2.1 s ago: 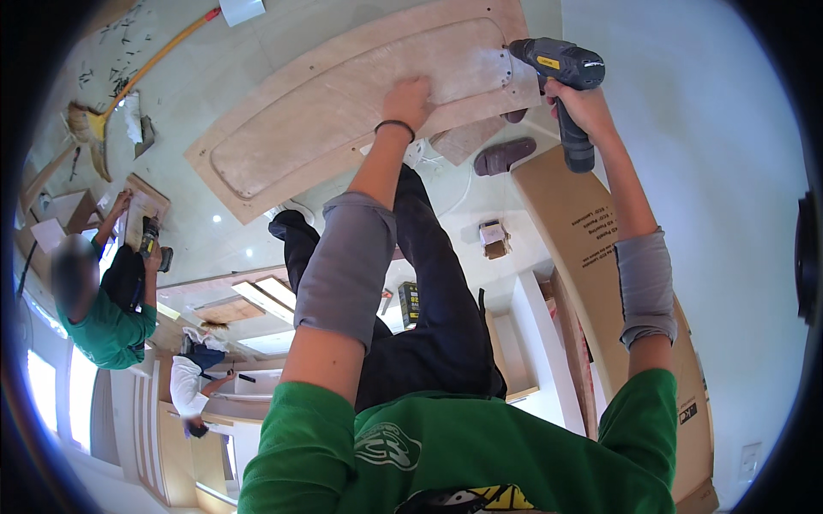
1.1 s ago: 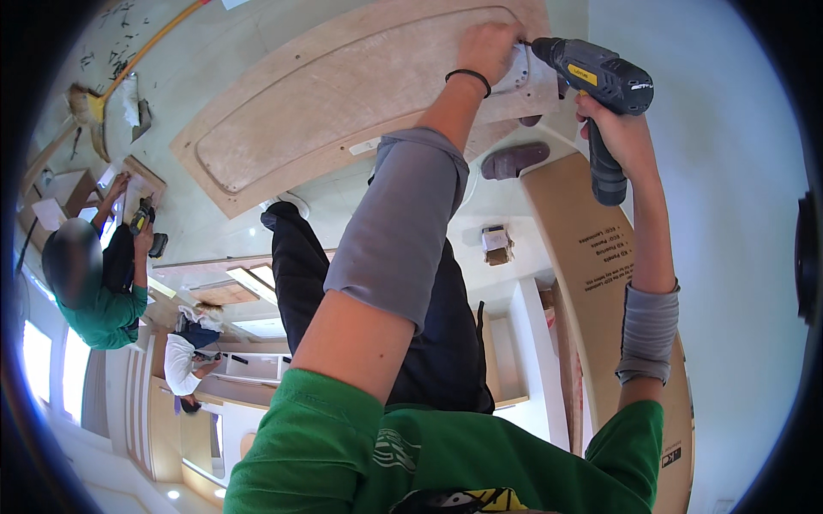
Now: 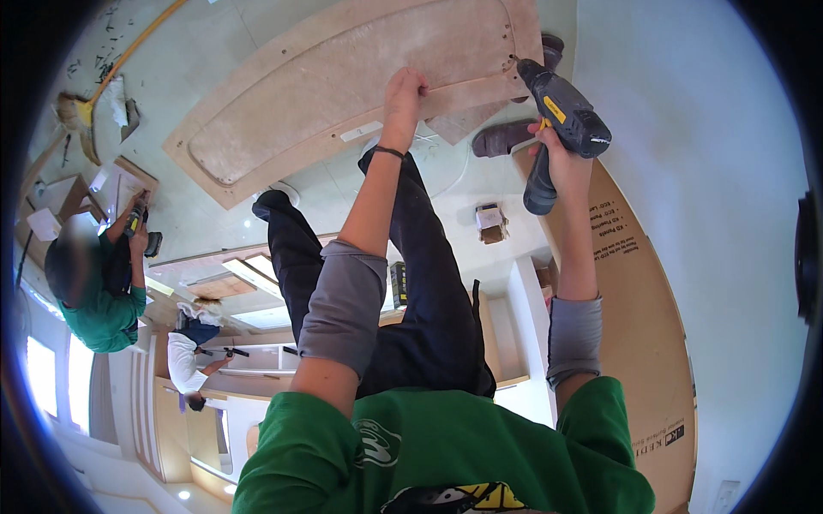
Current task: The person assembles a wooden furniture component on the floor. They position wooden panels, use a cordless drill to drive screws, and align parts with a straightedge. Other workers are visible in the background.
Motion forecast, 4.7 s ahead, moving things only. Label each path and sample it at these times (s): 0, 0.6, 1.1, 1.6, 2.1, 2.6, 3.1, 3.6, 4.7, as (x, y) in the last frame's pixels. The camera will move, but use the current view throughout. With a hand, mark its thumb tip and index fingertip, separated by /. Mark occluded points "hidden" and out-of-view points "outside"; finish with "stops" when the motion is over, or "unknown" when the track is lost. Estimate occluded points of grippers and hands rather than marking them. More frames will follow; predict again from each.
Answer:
black and yellow cordless drill: (559, 116) (564, 97) (566, 94) (571, 92) (569, 99) (575, 105) (585, 191) (354, 260) (351, 221)
wooden panel with routed groove: (350, 84) (350, 84) (350, 84) (350, 84) (350, 84) (350, 84) (350, 84) (350, 84) (332, 68)
left hand: (418, 76)/(423, 81) (450, 67)/(467, 66) (460, 70)/(471, 78) (491, 63)/(490, 47) (504, 53)/(512, 39) (508, 58)/(513, 49) (493, 54)/(493, 53) (207, 206)/(210, 206) (196, 169)/(210, 149)
right hand: (540, 129)/(540, 117) (548, 117)/(551, 117) (545, 109)/(541, 111) (550, 111)/(545, 112) (550, 114)/(547, 112) (553, 118)/(550, 115) (556, 197)/(562, 174) (328, 288)/(327, 270) (324, 240)/(326, 215)

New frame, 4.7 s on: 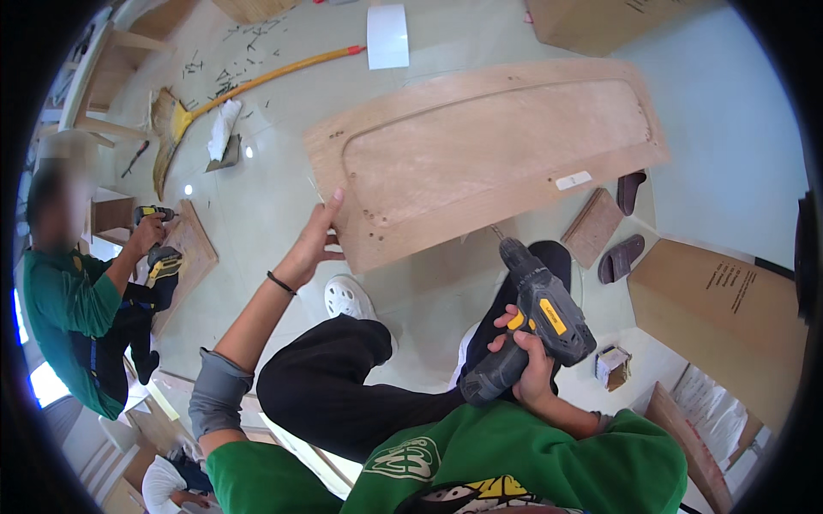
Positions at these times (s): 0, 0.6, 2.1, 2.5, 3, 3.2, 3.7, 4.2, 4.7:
black and yellow cordless drill: (543, 316) (609, 308) hidden hidden (545, 315) stops
wooden panel with routed groove: (504, 148) (511, 131) (397, 292) (649, 154) (727, 406) (718, 399) (714, 368) (707, 360) (695, 362)
left hand: (335, 188)/(338, 203) (342, 182)/(327, 170) outside (275, 257)/(278, 250) (365, 226)/(351, 197) (430, 224)/(410, 180) (402, 233)/(409, 190) (393, 237)/(409, 194) (401, 241)/(414, 199)
right hand: (519, 334)/(510, 307) (589, 314)/(598, 303) (650, 254)/(629, 215) unknown

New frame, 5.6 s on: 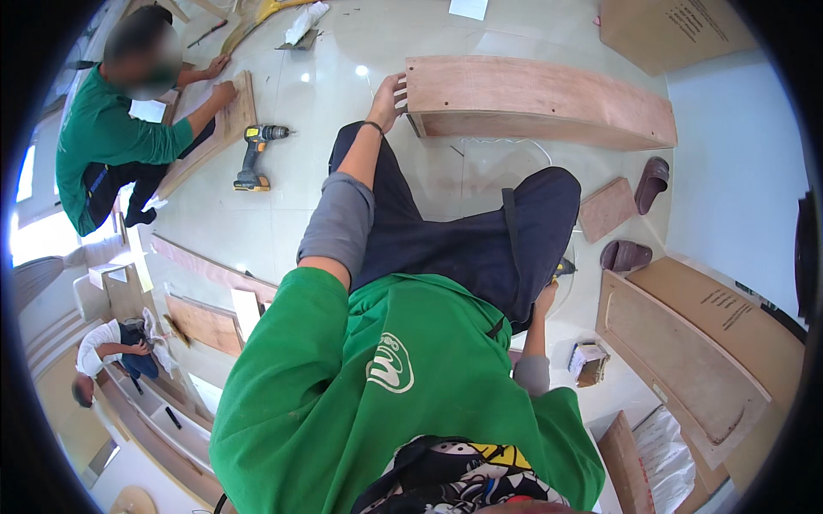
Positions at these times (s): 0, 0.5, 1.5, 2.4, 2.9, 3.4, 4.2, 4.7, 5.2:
black and yellow cordless drill: (561, 270) (588, 296) (597, 262) (610, 284) (635, 305) (621, 291) (685, 479) hidden hidden
plywood drawer box: (540, 103) (544, 102) (496, 95) (500, 29) (608, 87) (640, 84) (724, 53) (726, 43) hidden
black metal drawer slide: (411, 125) (411, 122) (333, 103) outside hidden hidden hidden hidden hidden
left hand: (394, 73)/(404, 74) (432, 134)/(418, 110) (360, 119)/(352, 85) unknown
right hand: (537, 277)/(552, 278) (577, 290)/(589, 283) (566, 266)/(578, 258) (567, 277)/(581, 269) (587, 303)/(606, 278) (562, 321)/(553, 284) (581, 501)/(603, 452) unknown

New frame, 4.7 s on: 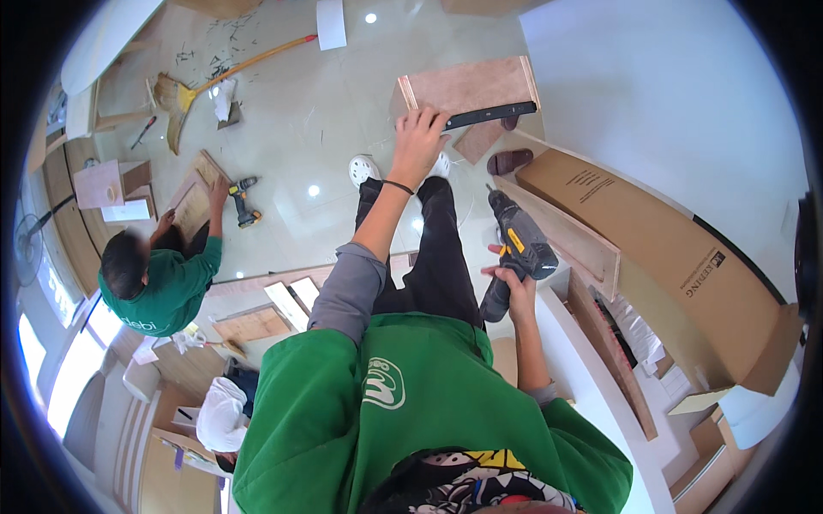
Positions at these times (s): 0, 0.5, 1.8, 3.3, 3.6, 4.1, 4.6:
black and yellow cordless drill: (518, 244) (537, 188) (551, 158) (542, 118) (537, 108) stops
left hand: (445, 136)/(444, 116) (431, 140)/(419, 116) (414, 161)/(404, 157) (446, 120)/(410, 116) (484, 123)/(472, 98) (488, 119)/(477, 102) (484, 115)/(471, 100)
right hand: (498, 271)/(504, 243) (524, 211)/(519, 196) (553, 187)/(544, 174) (551, 144)/(552, 132) (547, 133)/(555, 129) stops

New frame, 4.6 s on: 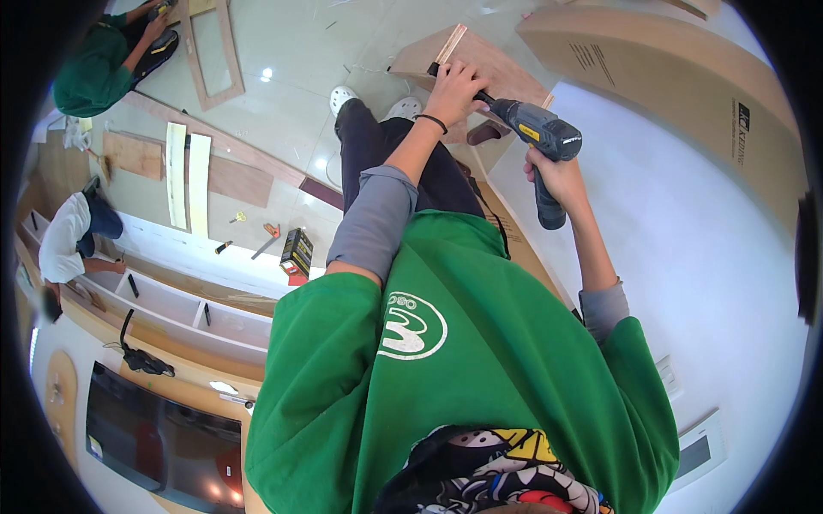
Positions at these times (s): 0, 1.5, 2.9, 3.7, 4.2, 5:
black and yellow cordless drill: (540, 132) (529, 162) (520, 154) (534, 187) (539, 185) (555, 167)
left hand: (484, 105)/(487, 87) (481, 111)/(485, 99) (484, 111)/(490, 111) (473, 110)/(486, 110) (493, 104)/(488, 98) (512, 141)/(522, 118)
right hand: (530, 152)/(529, 158) (517, 181)/(515, 170) (506, 171)/(510, 174) (518, 202)/(521, 193) (522, 197)/(522, 195) (544, 183)/(542, 193)

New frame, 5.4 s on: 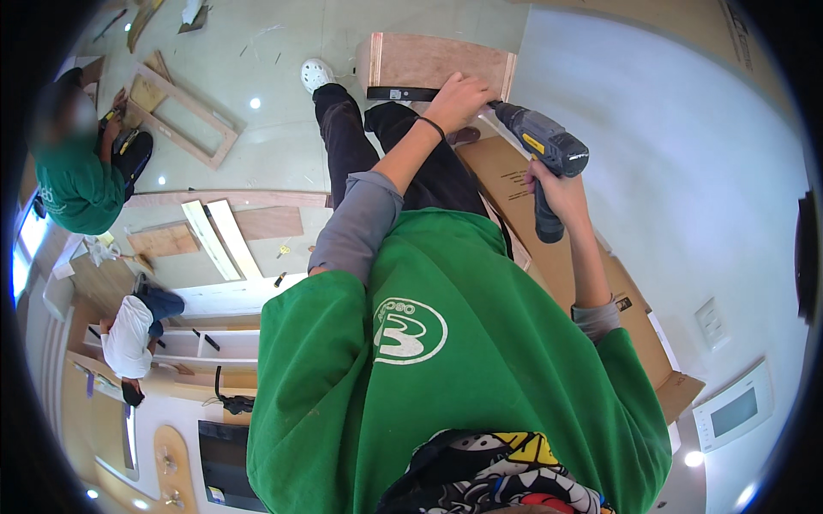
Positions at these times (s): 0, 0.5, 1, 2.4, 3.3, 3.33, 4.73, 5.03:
black and yellow cordless drill: (541, 141) (544, 148) (556, 180) (459, 140) (452, 128) (453, 127) (522, 155) (517, 149)
black metal drawer slide: (424, 95) (426, 94) (434, 97) (342, 66) (360, 71) (359, 69) (390, 104) (391, 108)
left hand: (488, 110)/(493, 101) (488, 109)/(488, 102) (457, 101)/(453, 96) (376, 75)/(354, 89) (399, 84)/(368, 89) (399, 84)/(368, 88) (383, 107)/(396, 90) (385, 105)/(399, 93)
right hand: (533, 163)/(531, 171) (536, 174)/(531, 170) (539, 195)/(536, 187) (453, 170)/(451, 158) (445, 157)/(450, 158) (445, 157)/(449, 158) (504, 176)/(502, 163) (502, 168)/(500, 157)

